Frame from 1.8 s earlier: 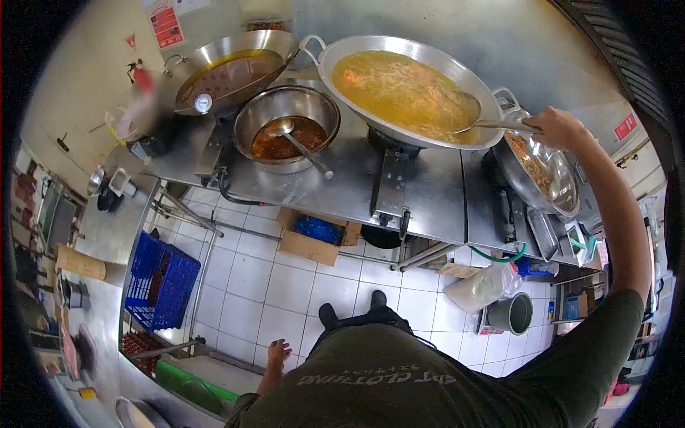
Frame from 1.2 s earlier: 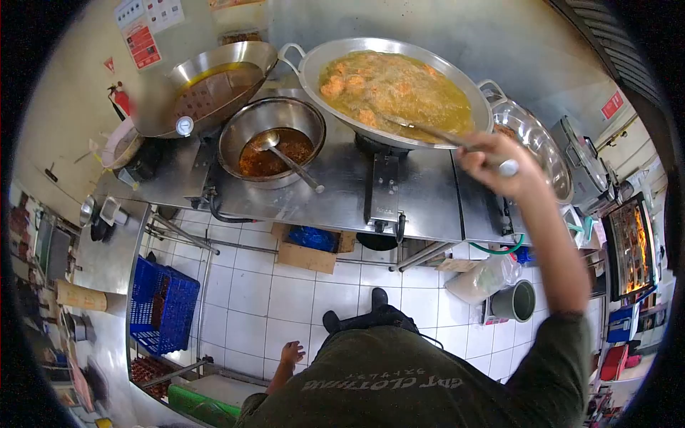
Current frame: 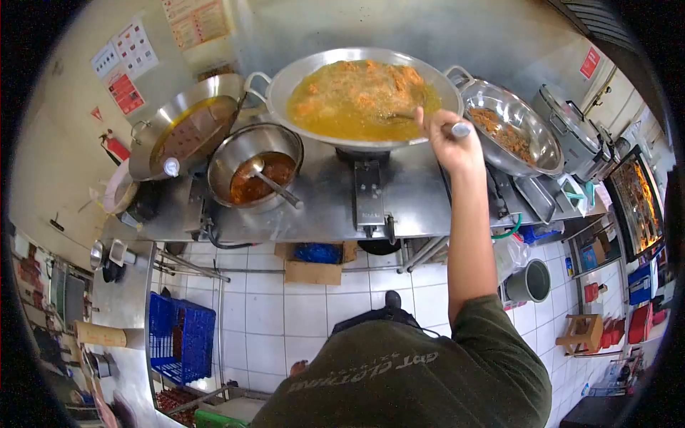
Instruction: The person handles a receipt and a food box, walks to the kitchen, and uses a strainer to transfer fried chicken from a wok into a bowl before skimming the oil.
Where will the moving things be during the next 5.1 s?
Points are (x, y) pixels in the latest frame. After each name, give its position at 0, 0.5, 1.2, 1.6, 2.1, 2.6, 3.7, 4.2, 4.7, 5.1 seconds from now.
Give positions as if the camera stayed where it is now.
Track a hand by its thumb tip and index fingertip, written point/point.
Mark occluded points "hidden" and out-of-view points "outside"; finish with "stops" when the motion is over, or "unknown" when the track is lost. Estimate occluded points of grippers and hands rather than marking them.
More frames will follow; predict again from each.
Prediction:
long-handled metal strainer: (402, 113) (400, 109) (396, 105) (385, 112) (379, 104) (382, 111) (431, 132) (475, 135) (469, 117) (446, 98)
batch of fried chicken pieces: hidden hidden hidden hidden (348, 85) (355, 89) (421, 99) (473, 114) (473, 99) (452, 69)
left hand: (313, 358)/(311, 355) (305, 349)/(308, 349) (313, 360)/(317, 360) (324, 360)/(319, 356) (320, 359)/(318, 353) (317, 363)/(317, 363) (420, 187)/(458, 200) (447, 172)/(460, 182) (441, 136)/(445, 147) (391, 134)/(401, 128)
right hand: (441, 113)/(420, 112) (434, 114)/(415, 111) (428, 118)/(413, 116) (401, 110)/(404, 111) (404, 112)/(402, 118) (425, 131)/(426, 139) (445, 202)/(430, 201) (483, 183)/(481, 197) (461, 146)/(449, 162) (428, 130)/(414, 142)

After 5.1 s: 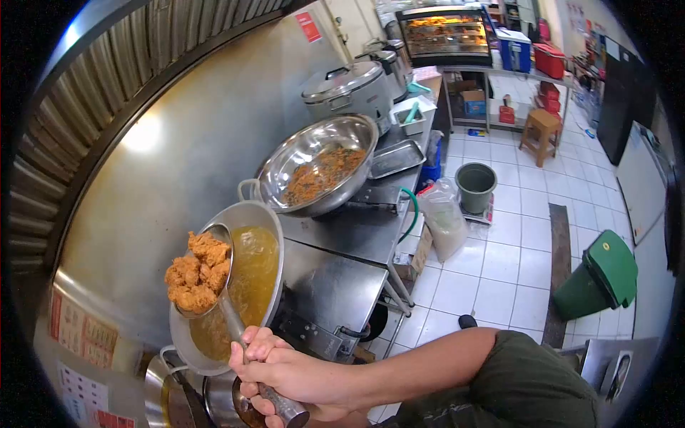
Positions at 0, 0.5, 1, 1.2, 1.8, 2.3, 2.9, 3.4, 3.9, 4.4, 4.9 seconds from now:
long-handled metal strainer: (222, 294) (228, 290) (267, 192) (281, 162) (293, 204) (256, 269) (275, 220) (269, 181) (262, 160) (332, 97) (360, 114)
batch of fried chicken pieces: (198, 273) (204, 268) (203, 263) (203, 261) (194, 244) (202, 252) (220, 239) (207, 248) (200, 237) (250, 160) (312, 164)
left hand: (235, 355)/(238, 334) (249, 340)/(267, 326) (293, 246)/(307, 242) (314, 198)/(316, 203) (306, 258)/(301, 240) (281, 363)/(282, 312) (311, 247)/(330, 240) (307, 202)/(321, 199) (305, 177)/(316, 169) (370, 101)/(377, 102) (391, 121)/(401, 121)
right hand: (230, 356)/(239, 365) (250, 356)/(256, 362) (317, 223)/(320, 231) (331, 179)/(335, 188) (322, 242)/(327, 248) (280, 333)/(270, 324) (340, 246)/(346, 249) (333, 185)/(335, 186) (328, 151)/(332, 155) (389, 95)/(388, 93) (408, 108)/(408, 111)

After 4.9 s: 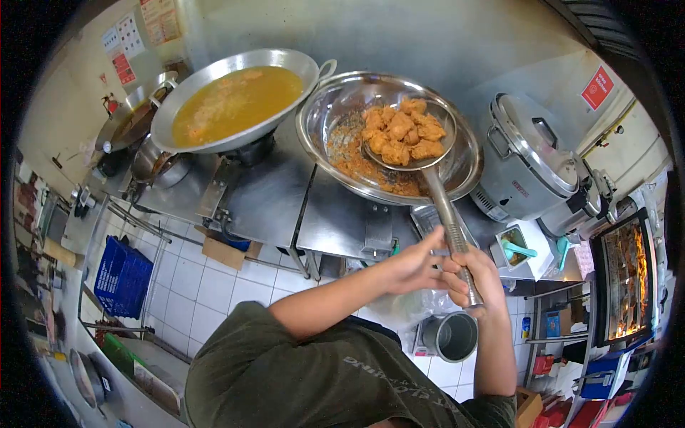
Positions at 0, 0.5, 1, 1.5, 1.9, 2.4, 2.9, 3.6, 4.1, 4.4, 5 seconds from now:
long-handled metal strainer: (428, 169) (443, 154) (458, 130) (454, 135) (473, 149) (479, 135) (459, 128) (292, 36) (223, 91) (204, 113) (167, 130)
large steel bowl with crumbs: (387, 137) (384, 141) (388, 140) (393, 140) (392, 142) (387, 142) (380, 144) (359, 134) stops
batch of fried chicken pieces: hidden hidden hidden hidden hidden hidden hidden hidden (184, 111) (184, 111) (173, 120)
left hand: (442, 225)/(456, 241) (355, 180)/(355, 179) (357, 183)/(357, 180) (361, 183)/(365, 182) (359, 184)/(364, 183) (356, 183)/(360, 186) (363, 180)/(366, 188) (253, 296)/(251, 302) (195, 327)/(198, 331) (201, 293)/(204, 294) (202, 315)/(206, 318)
right hand: (459, 253)/(456, 252) (497, 245)/(489, 234) (535, 223)/(527, 212) (503, 244)/(506, 217) (504, 280)/(510, 248) (489, 262)/(490, 246) (478, 250)/(476, 252) (362, 102)/(368, 102) (259, 96)/(272, 105) (230, 119)/(244, 131) (184, 138)/(189, 154)

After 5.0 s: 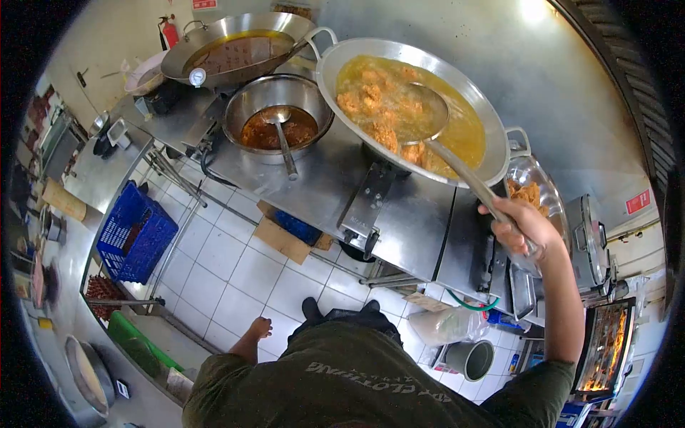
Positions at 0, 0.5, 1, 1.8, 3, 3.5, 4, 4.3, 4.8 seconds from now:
long-handled metal strainer: (428, 139) (424, 129) (444, 119) (422, 133) (410, 127) (450, 125) (501, 171) (555, 206) (575, 192)
batch of fried chicken pieces: (377, 102) (375, 88) (391, 91) (375, 91) (376, 87) (415, 81) (453, 108) (471, 102) (461, 81)
left hand: (270, 319)/(272, 321) (276, 306)/(280, 309) (264, 320)/(266, 322) (268, 316)/(270, 317) (261, 324)/(266, 327) (270, 327)/(271, 329) (456, 236)/(474, 250) (519, 240)/(523, 244) (544, 212)/(542, 216)
right hand: (500, 198)/(487, 212) (484, 191)/(469, 200) (492, 171)/(484, 179) (486, 192)/(472, 200) (459, 187)/(444, 188) (477, 214)/(464, 204) (481, 271)/(475, 260) (529, 286)/(523, 305) (567, 257)/(564, 291)

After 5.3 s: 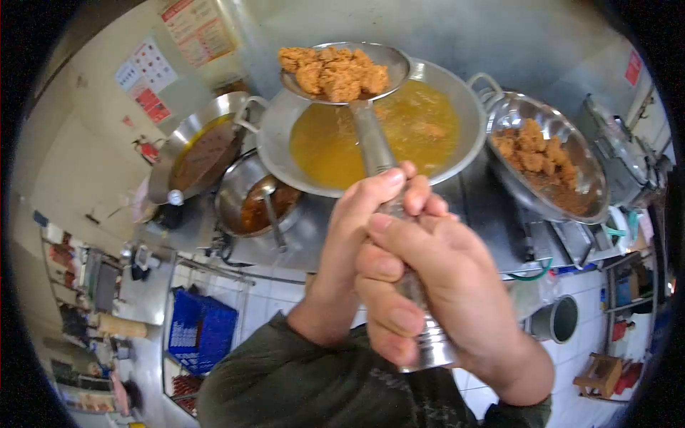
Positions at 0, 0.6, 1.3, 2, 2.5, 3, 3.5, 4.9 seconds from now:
long-handled metal strainer: (360, 103) (343, 113) (384, 112) (368, 114) (320, 76) (375, 119) (475, 118) (612, 209)
large steel bowl with crumbs: (545, 157) (545, 157) (545, 157) (545, 157) (545, 157) (545, 157) (545, 157) (570, 168)
batch of fried chicken pieces: (334, 72) (353, 81) (347, 72) (351, 76) (350, 36) (371, 75) (376, 59) (552, 166)
left hand: (393, 176)/(412, 197) (388, 178)/(407, 202) (382, 185)/(404, 193) (384, 192)/(404, 199) (385, 140)/(414, 182) (413, 162)/(434, 191) (449, 190)/(462, 172) (550, 206)/(545, 207)
right hand: (388, 207)/(395, 270) (382, 216)/(382, 262) (370, 206)/(368, 248) (377, 224)/(375, 272) (381, 195)/(381, 223) (414, 201)/(414, 226) (455, 216)/(450, 264) (629, 308)/(628, 291)

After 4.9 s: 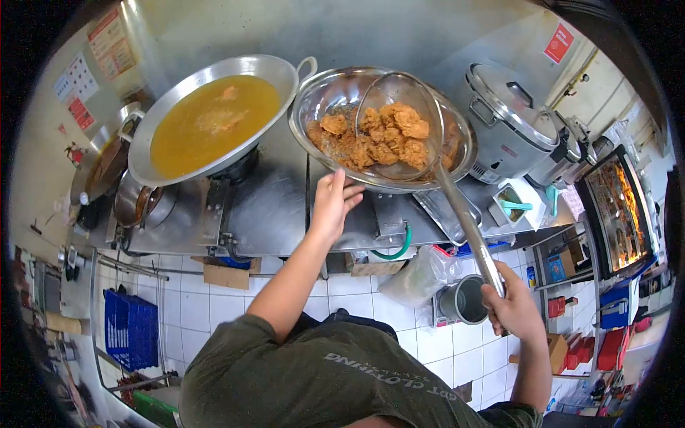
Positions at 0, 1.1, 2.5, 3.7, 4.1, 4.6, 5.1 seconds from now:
long-handled metal strainer: (432, 164) (466, 109) (140, 152) (128, 173) (126, 183) (132, 168) (126, 158)
large steel bowl with crumbs: (381, 129) (370, 132) (189, 161) stops
batch of fried chicken pieces: (396, 136) (382, 130) stops
few fried chicken pieces: (223, 110) (223, 110) (223, 110) (114, 167) (108, 175) (114, 157) (113, 148)
left hand: (342, 171)/(347, 175) (346, 167)/(350, 176) (192, 313)/(193, 315) (201, 340)/(204, 340) stops
right hand: (487, 291)/(486, 268) (526, 263)/(532, 237) (159, 162)/(160, 166) (147, 212)/(157, 210) (149, 232)/(155, 226) (158, 218)/(163, 213) (150, 195)/(153, 194)

